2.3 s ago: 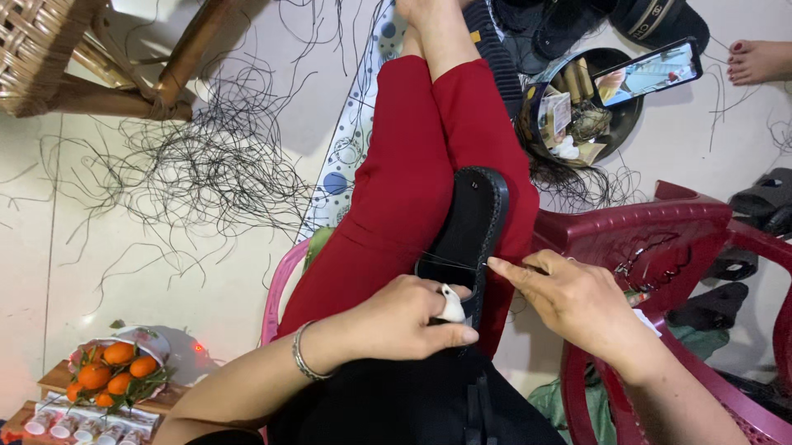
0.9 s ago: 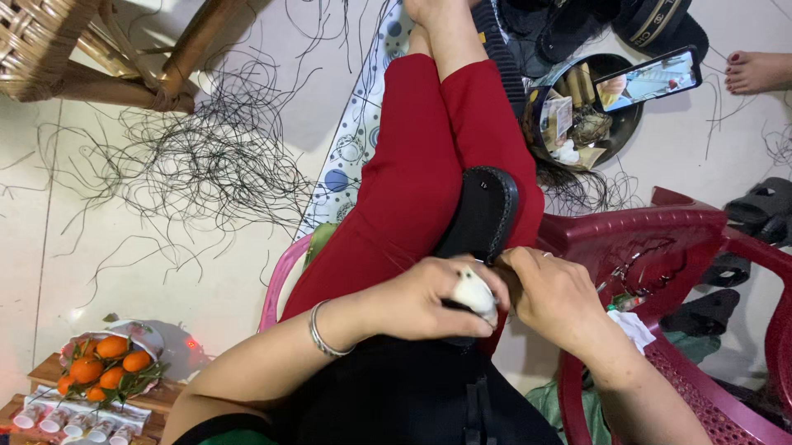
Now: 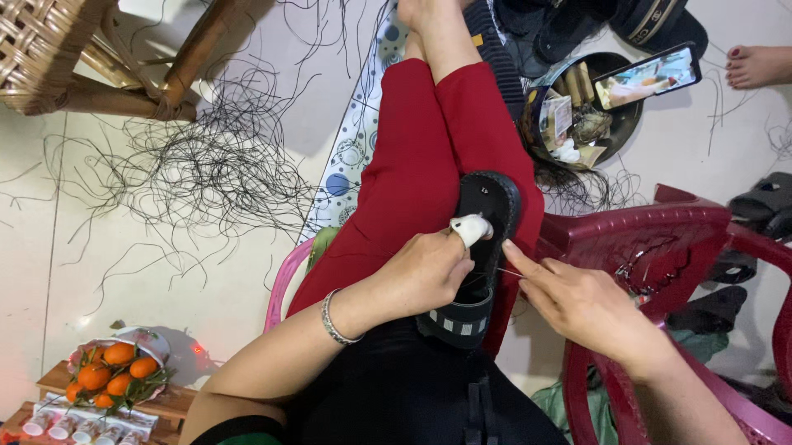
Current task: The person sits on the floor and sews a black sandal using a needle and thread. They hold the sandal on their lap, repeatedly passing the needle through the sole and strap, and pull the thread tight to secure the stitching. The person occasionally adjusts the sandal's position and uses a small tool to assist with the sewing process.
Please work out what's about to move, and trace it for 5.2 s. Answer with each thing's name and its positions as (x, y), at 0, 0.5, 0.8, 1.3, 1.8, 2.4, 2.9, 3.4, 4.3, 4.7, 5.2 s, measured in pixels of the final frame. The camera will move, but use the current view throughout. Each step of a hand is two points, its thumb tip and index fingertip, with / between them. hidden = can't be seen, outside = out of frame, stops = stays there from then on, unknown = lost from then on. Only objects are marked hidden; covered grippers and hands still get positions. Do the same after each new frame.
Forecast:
black slide sandal with striped strap: (473, 262) (476, 261) (476, 261) (475, 262) (473, 271) (473, 270) (471, 277) (467, 272) (469, 300) (455, 295) (444, 339)
wooden-handled sewing awl: (525, 278) (526, 290) (585, 278) hidden hidden hidden hidden (517, 266) hidden hidden (469, 404)
length of black thread: hidden hidden (529, 259) (549, 261) (569, 263) hidden hidden hidden hidden hidden (453, 365)
left hand: (472, 266)/(472, 254) (466, 256)/(485, 226) (472, 260)/(471, 223) (494, 310)/(459, 275) (489, 312)/(471, 239) (484, 302)/(465, 237) (389, 253)/(390, 228) (415, 300)/(411, 271) (428, 347)/(423, 299) (433, 327)/(431, 296) (456, 350)/(463, 309)
right hand: (530, 285)/(507, 245) (540, 296)/(508, 267) (575, 288)/(560, 253) (747, 314)/(739, 317) (549, 266)/(539, 271) (584, 309)/(586, 320) (689, 322)/(698, 311) (496, 255)/(524, 217) (503, 270)/(509, 254) (467, 310)/(458, 322) (451, 383)/(446, 402)

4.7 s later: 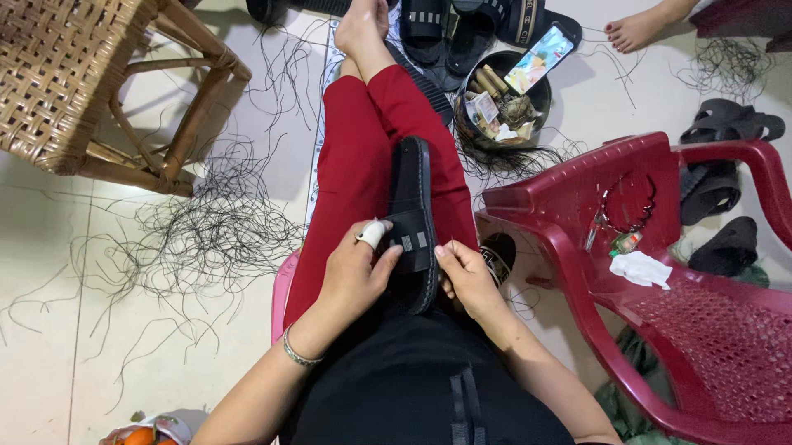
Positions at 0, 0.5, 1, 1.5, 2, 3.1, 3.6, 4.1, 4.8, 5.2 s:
black slide sandal with striped strap: (413, 226) (401, 242) (368, 264) (355, 255) (360, 248) (371, 230) (372, 245) (365, 239) (366, 226) (373, 212)
wooden-handled sewing awl: hidden (448, 305) (513, 291) (475, 234) (413, 237) (398, 225) (404, 236) (396, 225) (412, 234) (423, 246)
length of black thread: hidden (421, 273) (435, 252) hidden hidden (341, 200) (351, 192) (363, 181) hidden hidden
left hand: (397, 249)/(388, 224) (413, 248)/(410, 213) (389, 234)/(386, 242) (271, 195)/(268, 189) (370, 263)/(343, 263) (383, 242)/(355, 252) (357, 206)/(350, 215) (344, 188)/(344, 190) (361, 219)/(363, 193) (382, 230)/(355, 175)
right hand: (438, 250)/(435, 266) (424, 288)/(428, 313) (494, 288)/(491, 301) (469, 226)/(478, 190) (407, 244)/(389, 221) (387, 228)/(390, 215) (397, 244)/(403, 215) (388, 232)/(387, 204) (407, 242)/(393, 211) (419, 255)/(405, 221)

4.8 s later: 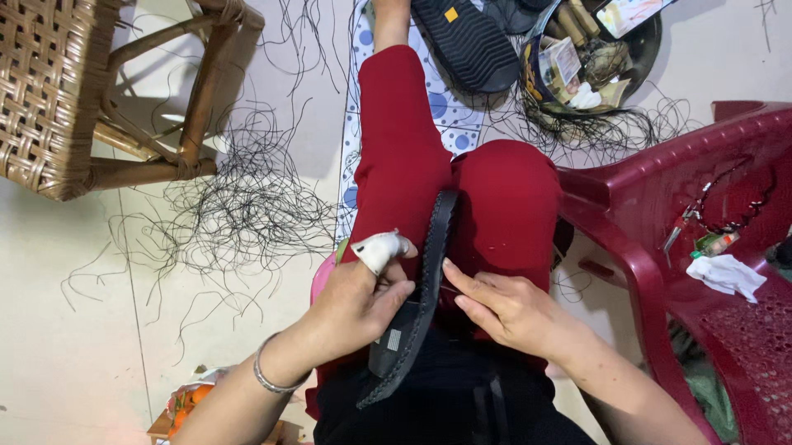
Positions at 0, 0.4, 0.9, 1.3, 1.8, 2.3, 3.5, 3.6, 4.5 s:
black slide sandal with striped strap: (416, 303) (426, 297) (423, 297) (428, 297) (437, 293) (444, 298) (430, 308) (433, 304) (408, 298)
wooden-handled sewing awl: (468, 297) (480, 304) (543, 330) (489, 301) hidden hidden hidden hidden hidden
length of black thread: hidden hidden (475, 297) (464, 287) (484, 298) (524, 317) (451, 310) (465, 312) (490, 249)
left hand: (409, 289)/(412, 258) (436, 322)/(402, 241) (436, 320)/(419, 239) (445, 317)/(431, 241) (460, 301)/(448, 224) (466, 309)/(452, 229) (463, 338)/(423, 251) (459, 330)/(432, 248) (377, 309)/(352, 260)
right hand: (461, 303)/(446, 265) (473, 313)/(459, 270) (533, 335)/(528, 284) (492, 303)/(482, 268) (545, 298)/(525, 327) (618, 341)/(591, 365) (461, 319)/(450, 306) (479, 314)/(460, 312) (699, 224)/(697, 210)

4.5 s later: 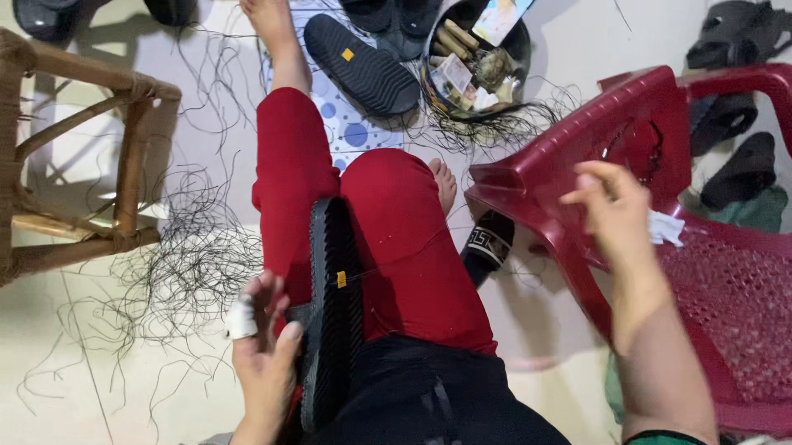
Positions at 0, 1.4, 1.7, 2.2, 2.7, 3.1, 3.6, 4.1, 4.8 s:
black slide sandal with striped strap: (329, 309) (314, 274) (314, 277) (227, 335) (315, 335) (339, 314) (341, 323) (342, 320) (345, 316)
wooden-handled sewing awl: hidden (584, 206) (618, 222) (532, 272) (509, 298) (427, 309) hidden hidden (434, 300)
small thread snips: hidden (586, 187) (629, 173) (520, 240) (485, 261) (379, 323) (345, 297) (349, 289) (370, 321)
length of black thread: (415, 250) hidden hidden hidden hidden hidden (346, 280) (343, 282) hidden
left hand: (297, 325)/(268, 286) (280, 337)/(261, 303) (297, 337)/(277, 296) (205, 386)/(194, 363) (320, 400)/(322, 389) (341, 271)/(328, 264) (342, 275)/(339, 276) (342, 284)/(339, 288) (338, 361)/(317, 371)
right hand: (576, 183)/(573, 173) (577, 199)/(597, 181) (613, 193)/(615, 173) (531, 232)/(532, 212) (495, 258)/(495, 226) (398, 306)/(393, 283) (362, 285)/(370, 266) (372, 276)/(375, 264) (402, 297)/(397, 278)

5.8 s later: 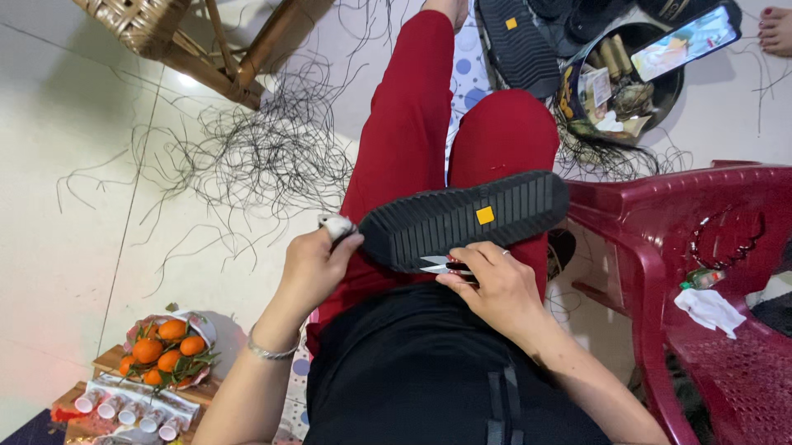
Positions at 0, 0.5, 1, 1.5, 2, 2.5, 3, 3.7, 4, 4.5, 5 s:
black slide sandal with striped strap: (463, 222) (463, 222) (463, 222) (463, 222) (463, 222) (463, 222) (461, 231) (486, 158) outside hidden hidden
wooden-handled sewing awl: hidden hidden hidden hidden hidden (518, 275) (540, 263) (635, 240) (646, 241) (643, 233) (620, 223)
small thread snips: (445, 265) (430, 266) (425, 268) (419, 268) (423, 269) (472, 260) (496, 249) (580, 235) (584, 242) (574, 236) (558, 218)
left hand: (362, 240)/(344, 250) (400, 287)/(398, 287) (387, 266)/(386, 271) (388, 257)/(384, 265) (207, 209)/(207, 216) (307, 198)/(285, 179) (400, 237)/(385, 236) (450, 160)/(445, 159) outside outside (378, 65)/(364, 49)
right hand: (443, 275)/(454, 253) (432, 269)/(438, 256) (436, 274)/(441, 268) (440, 277)/(440, 263) (429, 281)/(440, 264) (477, 266)/(487, 246) (508, 251)/(512, 230) (626, 227)/(610, 214) (640, 234)/(624, 219) (636, 226)/(615, 213) (612, 211)/(594, 201)

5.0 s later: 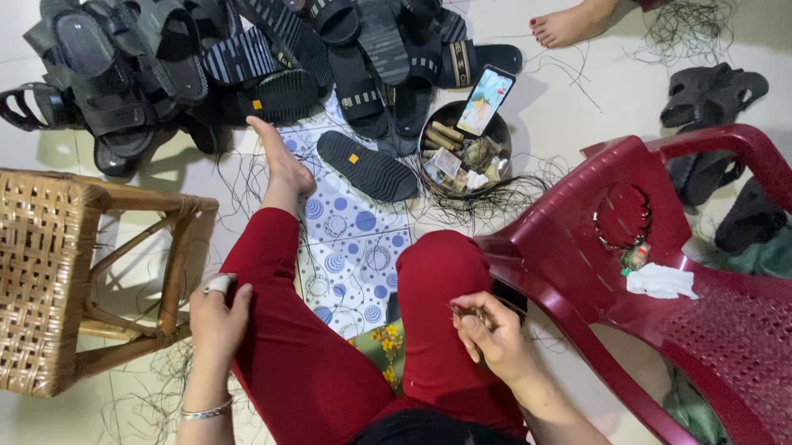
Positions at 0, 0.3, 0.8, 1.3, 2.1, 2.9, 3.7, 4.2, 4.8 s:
black slide sandal with striped strap: (366, 167) (366, 167) (366, 167) (366, 167) (358, 186) (404, 332) (377, 354) stops
wooden-handled sewing awl: (483, 320) (497, 339) (508, 327) (520, 315) (522, 329) (451, 383) (427, 390) (426, 383) (584, 376)
small thread snips: (460, 310) (481, 288) (586, 257) (617, 300) (617, 300) (617, 300) (617, 300) (617, 300) hidden
left hand: (246, 284)/(232, 275) (255, 294)/(237, 281) (260, 290)/(241, 282) (397, 201)/(397, 199) (301, 190)/(308, 191) outside (359, 380)/(348, 369) (346, 332)/(335, 337) (202, 395)/(201, 415)
right hand: (467, 318)/(457, 308) (488, 286)/(481, 281) (587, 254)/(606, 238) (497, 295)/(489, 287) (502, 306)/(499, 301) (418, 393)/(423, 348) (397, 388)/(394, 361) (397, 375)/(390, 356) (589, 303)/(584, 304)

